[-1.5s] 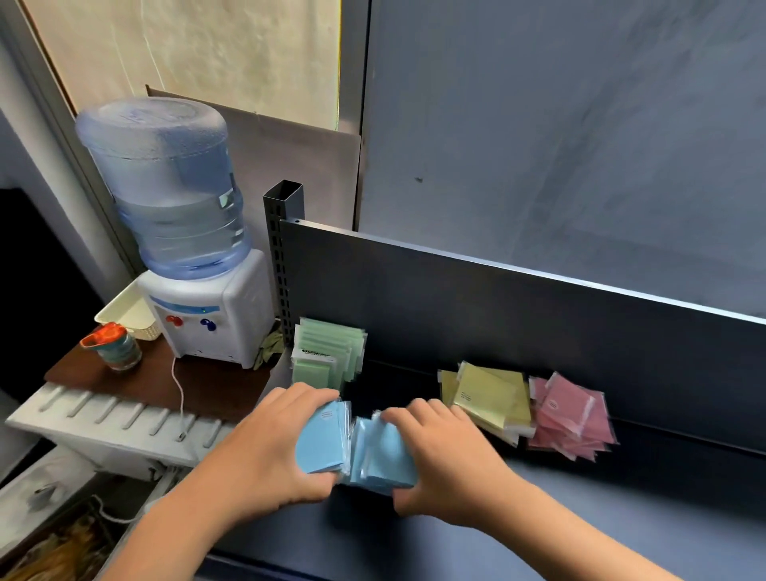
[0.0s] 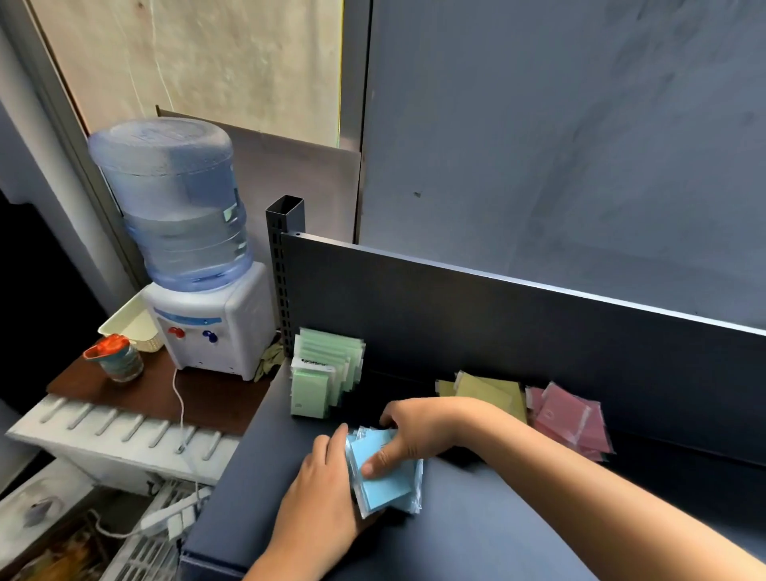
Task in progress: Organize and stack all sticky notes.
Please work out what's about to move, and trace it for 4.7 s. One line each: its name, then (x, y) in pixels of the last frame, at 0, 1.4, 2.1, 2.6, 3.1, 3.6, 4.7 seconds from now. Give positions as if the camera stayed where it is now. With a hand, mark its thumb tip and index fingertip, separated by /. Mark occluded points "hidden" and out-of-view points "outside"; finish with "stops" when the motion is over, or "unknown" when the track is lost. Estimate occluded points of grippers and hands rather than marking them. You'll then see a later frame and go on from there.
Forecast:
blue sticky note stack: (384, 471) (401, 380) stops
medium yellow sticky note pack: (488, 393) hidden (498, 400) (474, 471) (459, 480) (385, 474) (363, 464)
large yellow sticky note pack: hidden hidden hidden (503, 400) (485, 397) (476, 409) (439, 497)
left hand: (392, 496)/(343, 414) (405, 416)/(376, 379) (413, 423)/(398, 417) (412, 430)/(412, 441) (451, 482)/(428, 435) (371, 469)/(355, 425) (428, 534)/(410, 505)
right hand: (361, 477)/(386, 434) (419, 399)/(440, 361) (486, 428)/(486, 378) (470, 513)/(464, 453) (480, 431)/(482, 379) (479, 454)/(477, 384) (505, 455)/(489, 433)

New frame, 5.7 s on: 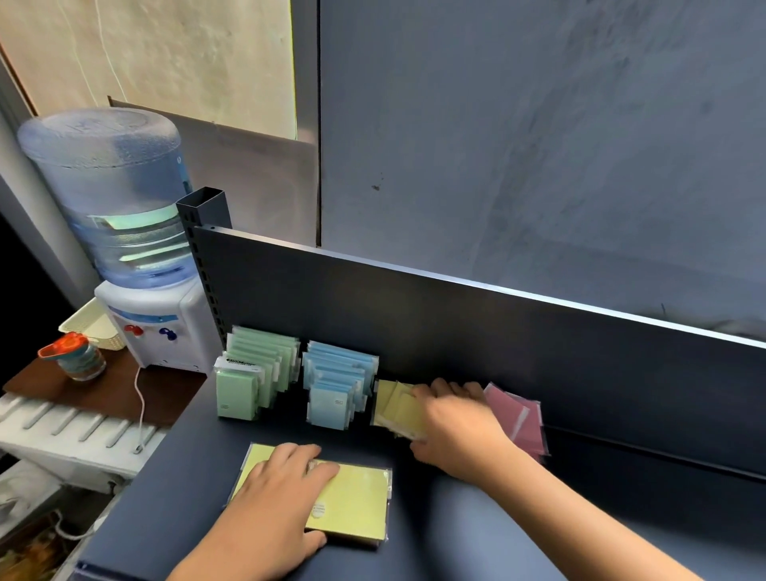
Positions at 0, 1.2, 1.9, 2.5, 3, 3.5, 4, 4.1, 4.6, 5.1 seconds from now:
small yellow sticky note pack: (406, 412) (433, 494) (435, 507) (435, 507) (435, 507) (435, 507) hidden hidden hidden hidden
large yellow sticky note pack: hidden (407, 406) (407, 406) (392, 408) (330, 495) stops
small yellow sticky note pack: hidden hidden hidden hidden (406, 411) (404, 418) (433, 513) stops
medium yellow sticky note pack: hidden hidden hidden hidden hidden hidden (407, 414) (404, 413) (383, 428) (257, 474)
left hand: (333, 530)/(344, 454) (337, 452)/(299, 479) (261, 479)/(265, 439) (253, 476)/(260, 429) (253, 476)/(260, 429) (253, 477)/(259, 431) (250, 466)/(245, 424) (247, 452)/(240, 421) (281, 440)/(286, 451) (250, 464)/(224, 471)
right hand: (419, 443)/(423, 397) (411, 526)/(442, 475) (420, 490)/(416, 434) (398, 443)/(404, 389) (341, 529)/(349, 448) (406, 449)/(410, 397) (395, 474)/(417, 427) (402, 438)/(413, 394) (383, 459)/(386, 399) (379, 497)/(380, 431)

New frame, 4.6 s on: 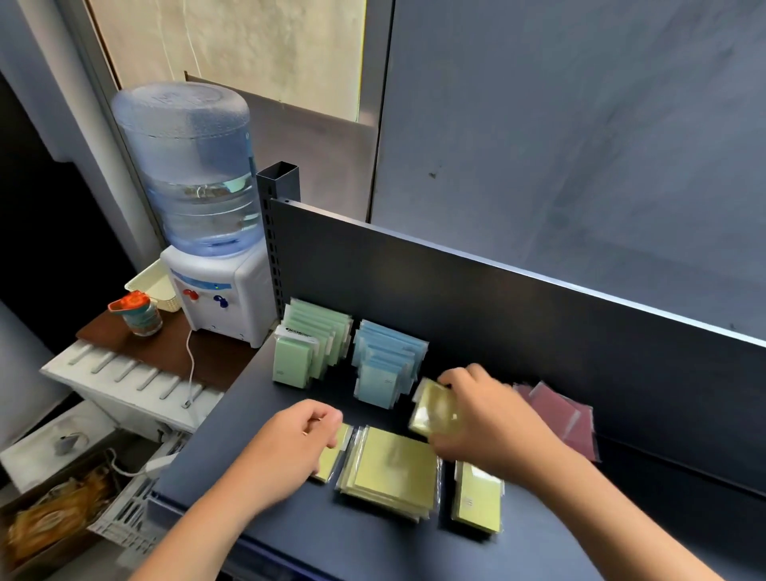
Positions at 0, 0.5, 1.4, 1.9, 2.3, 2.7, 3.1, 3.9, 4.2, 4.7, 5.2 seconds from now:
small yellow sticky note pack: (478, 498) (478, 498) (472, 490) (485, 446) (414, 453) (418, 459) (430, 480) (445, 441) (449, 420) (456, 395) (468, 394)
medium yellow sticky note pack: (434, 410) (310, 438) (324, 446) (399, 451) (379, 455) hidden hidden hidden hidden hidden hidden
left hand: (337, 409)/(340, 420) (304, 428)/(278, 431) (328, 445)/(287, 438) (408, 447)/(382, 446) (378, 423)/(375, 445) (404, 437)/(371, 461) (431, 473)/(418, 448) (432, 464)/(428, 396) (447, 438)/(418, 371) (446, 412)/(426, 359) (458, 425)/(445, 382)
right hand: (432, 440)/(437, 383) (426, 475)/(428, 414) (463, 520)/(461, 441) (463, 481)/(472, 394) (394, 484)/(399, 398) (435, 460)/(454, 431) (426, 503)/(452, 458) (443, 460)/(479, 404) (460, 447)/(489, 381) (462, 411)/(506, 366) (546, 408)/(557, 382)

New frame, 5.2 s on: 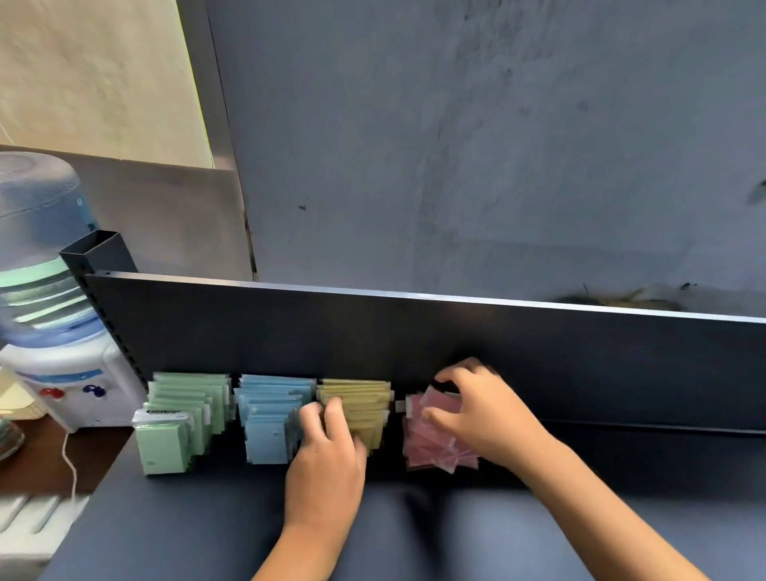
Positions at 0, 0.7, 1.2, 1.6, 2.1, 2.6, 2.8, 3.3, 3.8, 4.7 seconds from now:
small yellow sticky note pack: (358, 422) (353, 423) (360, 429) (358, 442) stops
small pink sticky note pack: (440, 409) (429, 490) (423, 544) (423, 544) (423, 544) (423, 544) (423, 544) hidden hidden hidden
large pink sticky note pack: hidden (449, 419) (449, 419) (445, 419) (477, 518) stops
small pink sticky note pack: hidden hidden hidden hidden (446, 411) (450, 422) (420, 476) (422, 523) (427, 518) hidden
small pink sticky note pack: hidden hidden hidden hidden hidden hidden (433, 424) (421, 471) (394, 537) (407, 517)
medium pink sticky note pack: hidden hidden hidden hidden hidden hidden hidden (456, 422) (449, 434) (567, 498)
left hand: (356, 456)/(334, 416) (388, 458)/(351, 447) (404, 458)/(359, 454) (393, 470)/(371, 465) (461, 441)/(458, 393) (453, 442)/(458, 419) (414, 463)/(424, 472) (404, 467)/(414, 475) (398, 516)/(387, 534) (414, 477)/(393, 486)
right hand: (428, 414)/(437, 383) (447, 542)/(436, 485) (454, 526)/(448, 474) (471, 442)/(476, 439) (509, 537)/(512, 537) (496, 440)/(486, 421) (452, 446)/(437, 400) (453, 471)/(453, 472) (460, 458)/(439, 416) (557, 510)/(541, 472)

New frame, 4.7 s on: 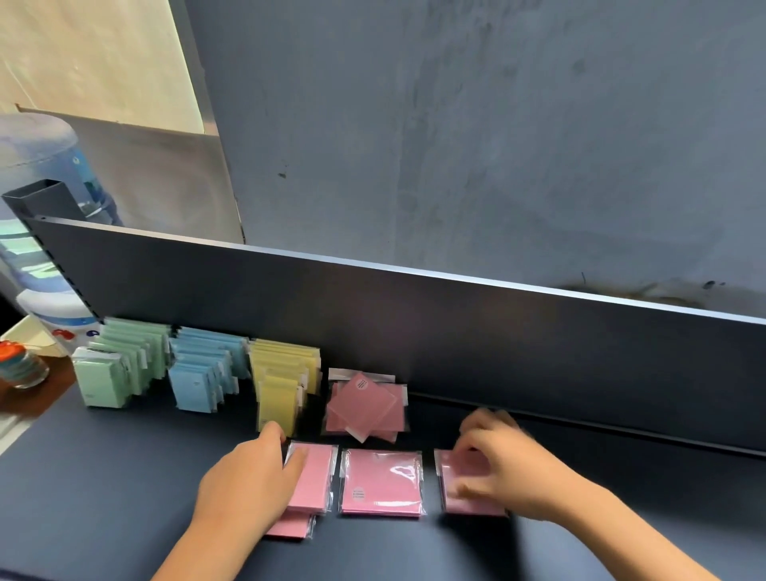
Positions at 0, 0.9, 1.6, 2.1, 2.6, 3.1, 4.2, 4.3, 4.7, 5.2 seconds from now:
small pink sticky note pack: (309, 477) hidden (311, 500) (311, 500) (311, 500) (311, 500) (310, 489) (312, 490) (298, 476) (403, 470)
medium pink sticky note pack: (361, 405) (470, 487) (472, 489) (470, 485) (476, 483) (484, 481) (381, 487) (378, 486) (378, 478) hidden
large pink sticky note pack: (385, 407) (384, 407) (392, 409) (392, 410) (403, 398) (408, 476) (344, 480) (344, 480) (344, 480) hidden
left hand: (306, 438)/(287, 443) (374, 428)/(377, 386) (387, 452)/(378, 398) (372, 446)/(379, 400) (387, 433)/(394, 378) (405, 516)/(405, 446) (306, 501)/(279, 484) (305, 507)/(277, 491) (293, 497)/(284, 475) (410, 478)/(358, 430)
right hand: (449, 491)/(454, 454) (488, 519)/(464, 479) (488, 521)/(473, 481) (480, 518)/(460, 457) (476, 516)/(465, 451) (489, 516)/(476, 456) (388, 537)/(381, 468) (388, 531)/(379, 466) (384, 509)/(397, 433) (421, 438)/(437, 483)

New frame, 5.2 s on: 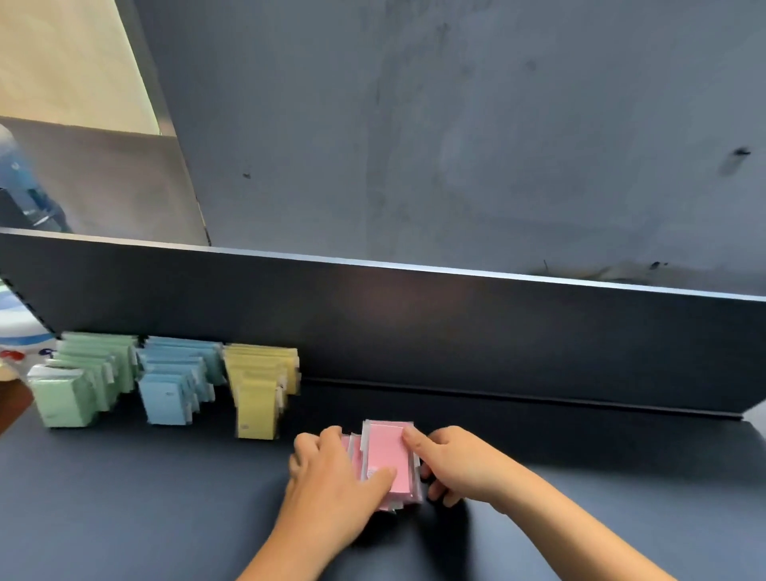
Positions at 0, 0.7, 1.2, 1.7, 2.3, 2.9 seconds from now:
small pink sticky note pack: (388, 459) (366, 408) (370, 409) (365, 397) (357, 400) (357, 398)
left hand: (395, 464)/(342, 424) (375, 429)/(335, 385) (372, 425)/(349, 385) (368, 429)/(317, 356) (355, 428)/(320, 378) (362, 429)/(325, 371)
right hand: (403, 426)/(421, 468) (373, 428)/(387, 397) (372, 425)/(384, 390) (363, 424)/(393, 368) (390, 413)/(391, 398) (400, 422)/(391, 379)

